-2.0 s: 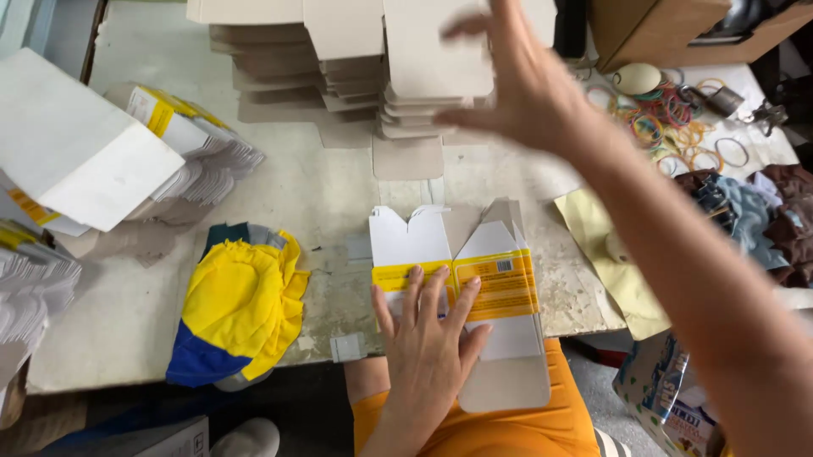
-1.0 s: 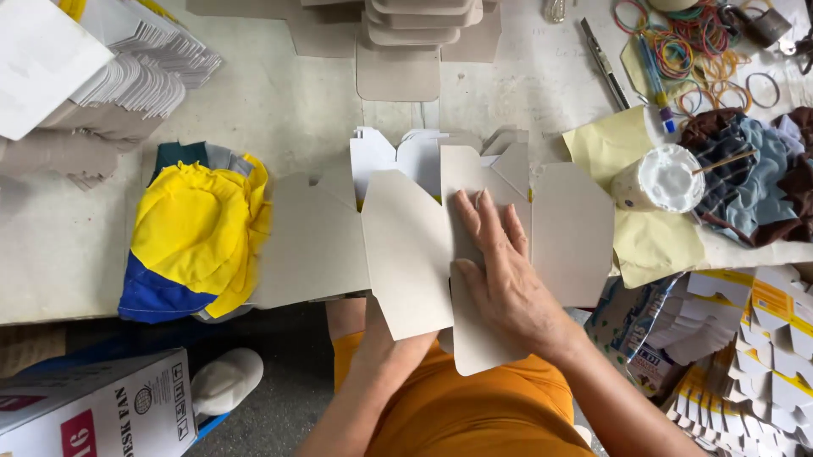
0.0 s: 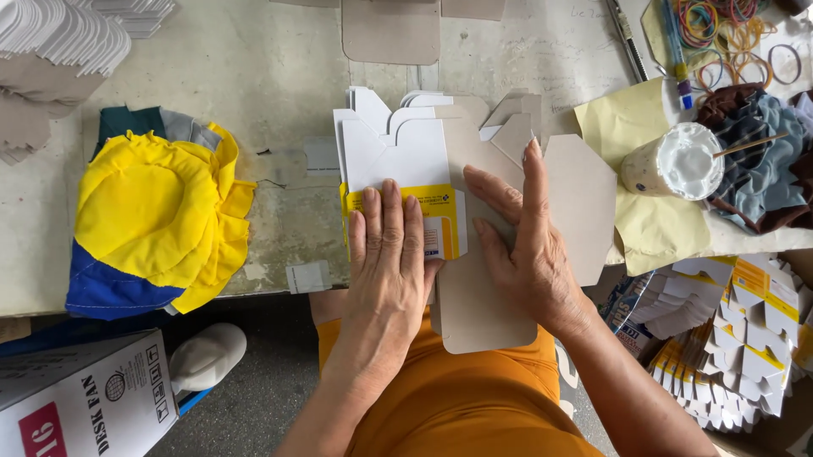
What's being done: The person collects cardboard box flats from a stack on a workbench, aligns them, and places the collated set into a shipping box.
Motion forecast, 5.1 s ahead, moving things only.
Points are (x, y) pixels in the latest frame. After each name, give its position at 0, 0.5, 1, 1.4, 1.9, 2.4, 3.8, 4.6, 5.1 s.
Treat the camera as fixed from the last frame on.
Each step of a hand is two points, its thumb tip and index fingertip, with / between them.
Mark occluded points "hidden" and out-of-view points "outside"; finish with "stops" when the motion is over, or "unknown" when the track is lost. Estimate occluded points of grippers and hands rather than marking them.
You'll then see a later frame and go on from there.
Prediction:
yellow and blue cloth pad: (155, 216) (155, 216) (155, 216) (155, 216) (155, 216) (155, 216) (382, 262) (199, 229) (199, 229)
cardboard box flat: (460, 218) (463, 222) (461, 223) (461, 224) (466, 223) (463, 222) (469, 225) (424, 205) (424, 205)
left hand: (441, 266)/(408, 201) (449, 266)/(409, 205) (448, 267)/(409, 202) (447, 262)/(410, 203) (447, 261)/(413, 202) (443, 262)/(414, 205) (431, 305)/(441, 248) (453, 248)/(445, 203) (443, 236)/(431, 192)
right hand: (484, 221)/(538, 148) (498, 219)/(467, 194) (508, 229)/(467, 200) (509, 253)/(479, 231) (516, 296)/(481, 278) (585, 258)/(716, 138) (480, 213)/(559, 139) outside outside

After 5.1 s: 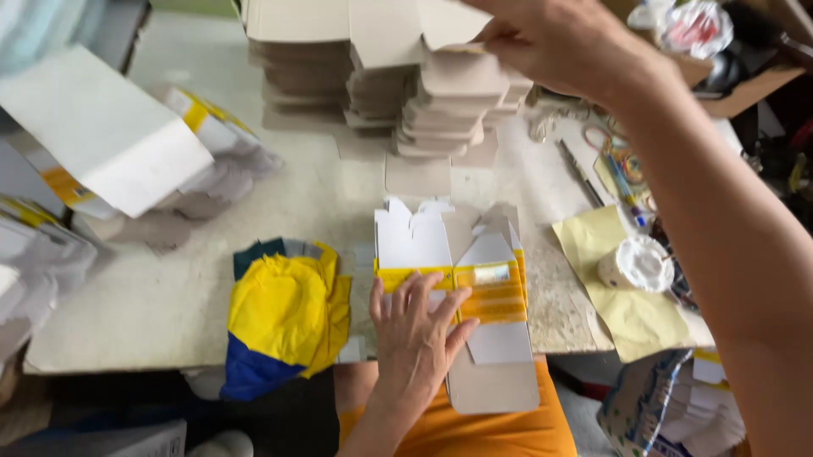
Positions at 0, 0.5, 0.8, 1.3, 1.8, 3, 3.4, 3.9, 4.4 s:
cardboard box flat: (400, 23) (474, 302) (464, 307) (488, 299) (486, 298) (486, 312) stops
left hand: (474, 325)/(463, 290) (452, 339)/(448, 342) (410, 363)/(418, 356) (449, 330)/(445, 280) (459, 332)/(444, 279) (472, 346)/(449, 297) (472, 349)/(454, 296) (472, 350)/(454, 296) (472, 345)/(460, 308)
right hand: (497, 41)/(465, 8) (504, 320)/(520, 251) (479, 318)/(495, 263) (503, 302)/(539, 250) (497, 312)/(516, 254) (508, 324)/(496, 301) (513, 313)/(500, 298) (521, 333)/(494, 317) (642, 325)/(705, 252)

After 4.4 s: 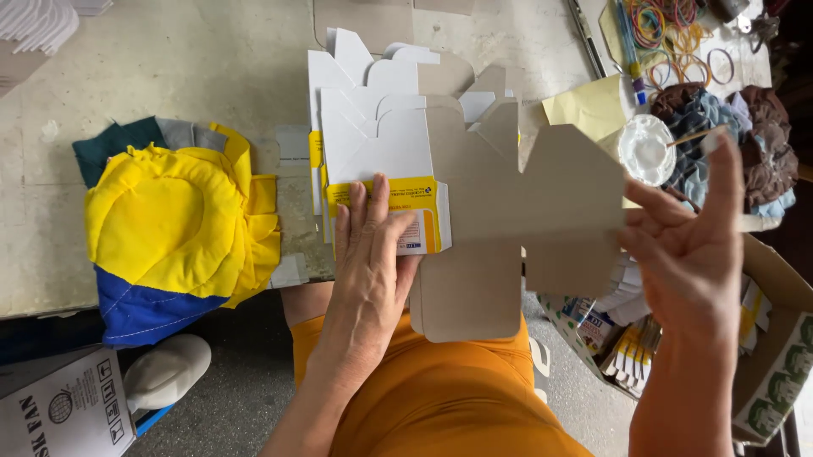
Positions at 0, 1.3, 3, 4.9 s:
yellow and blue cloth pad: (178, 228) (358, 199) (115, 204) (115, 204)
cardboard box flat: (445, 213) (451, 205) (425, 196) (425, 196)
left hand: (418, 253)/(406, 209) (424, 229)/(428, 170) (430, 235)/(427, 198) (417, 259)/(432, 195)
right hand: (622, 229)/(711, 140) (455, 215)/(516, 142) unknown

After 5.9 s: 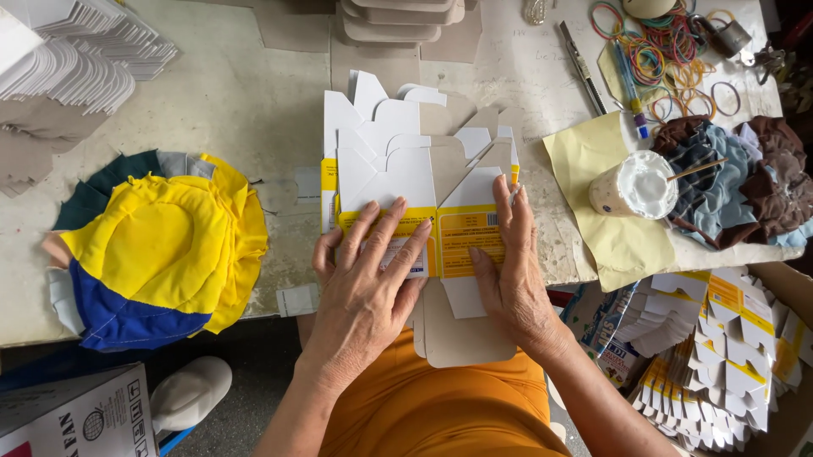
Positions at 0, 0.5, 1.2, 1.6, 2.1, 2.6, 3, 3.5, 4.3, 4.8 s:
cardboard box flat: (437, 244) (440, 260) (437, 262) (437, 256) (431, 259) hidden hidden hidden hidden hidden
cardboard box flat: hidden hidden hidden hidden outside (406, 273) (403, 271) (428, 261) stops
left hand: (424, 284)/(425, 229) (423, 306)/(420, 247) (424, 310)/(413, 251) (425, 304)/(432, 256) (432, 298)/(443, 257) (423, 314)/(421, 284) (363, 356)/(356, 348) (408, 303)/(384, 236) (418, 300)/(388, 236) (417, 302)/(388, 236)
right hand: (481, 247)/(519, 193) (477, 271)/(518, 204) (477, 238)/(521, 176) (466, 239)/(506, 178) outside (478, 348)/(465, 255) (432, 264)/(443, 202) (456, 247)/(501, 185) (458, 244)/(439, 228) (463, 266)/(427, 239)

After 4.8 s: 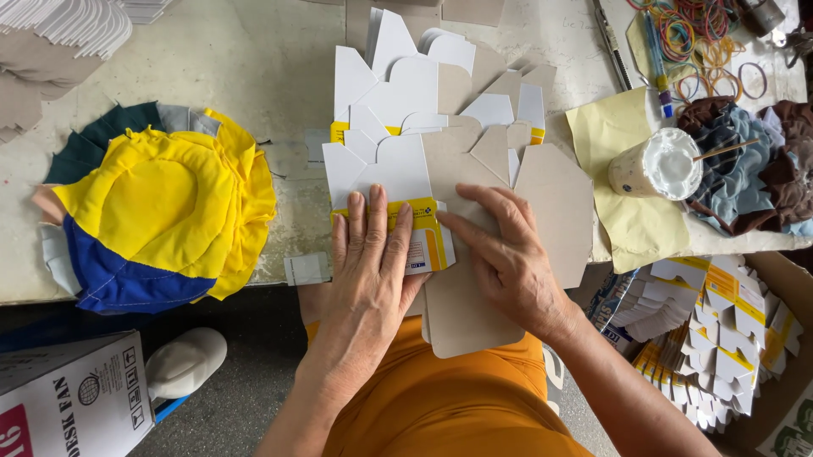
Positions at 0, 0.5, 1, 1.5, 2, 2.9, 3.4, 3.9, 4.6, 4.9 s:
yellow and blue cloth pad: (155, 209) (155, 209) (155, 209) (155, 196) (384, 254) (198, 200) stops
cardboard box flat: hidden hidden hidden hidden hidden hidden outside (437, 48) (416, 225) (420, 225)
left hand: (427, 279)/(403, 208) (426, 276)/(401, 211) (425, 281)/(403, 212) (218, 219)/(202, 166) (443, 270)/(439, 217) (452, 235)/(403, 157) (453, 239)/(457, 188) (446, 235)/(449, 185) (389, 282)/(381, 262) (344, 283)/(340, 237)
right hand: (477, 244)/(444, 214) (593, 249)/(610, 214) (461, 249)/(502, 179) (455, 238)/(492, 175) (465, 239)/(478, 180) (469, 223)/(505, 164) outside outside (449, 225)/(471, 164) (442, 230)/(479, 160)

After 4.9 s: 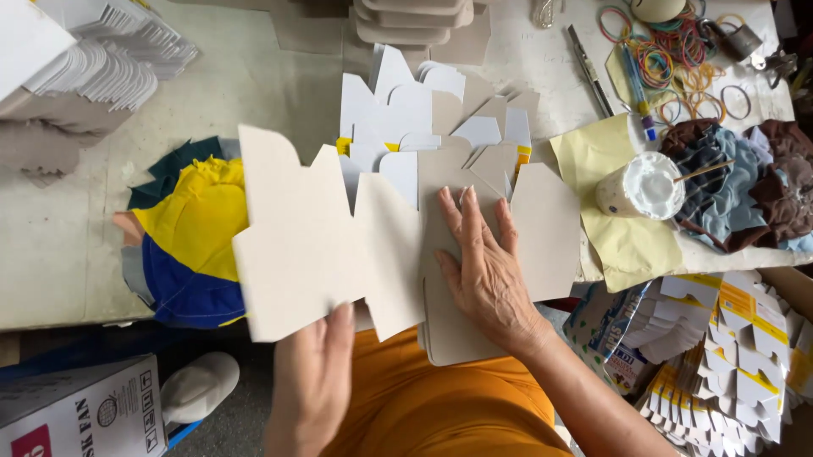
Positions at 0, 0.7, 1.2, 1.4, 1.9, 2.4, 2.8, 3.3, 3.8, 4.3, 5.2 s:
cardboard box flat: (417, 251) (443, 245) (444, 243) (443, 245) (441, 245) (444, 245) (440, 247) (440, 245) (442, 250) (441, 243) (446, 234)
left hand: (347, 310)/(342, 266) (413, 285)/(395, 229) (420, 280)/(392, 223) (418, 284)/(392, 227) (418, 284)/(391, 227) (419, 286)/(391, 228) (417, 289)/(393, 227) (410, 284)/(393, 227) (394, 292)/(395, 235) (416, 250)/(406, 193) (417, 250)/(405, 230)
right hand: (440, 254)/(467, 189) (467, 241)/(494, 186) (479, 243)/(451, 217) (470, 247)/(441, 217) (491, 265)/(444, 222) (615, 272)/(681, 202) (463, 264)/(495, 194) (462, 254)/(487, 205) (465, 253)/(488, 205) (463, 253)/(481, 204) (491, 263)/(507, 204)

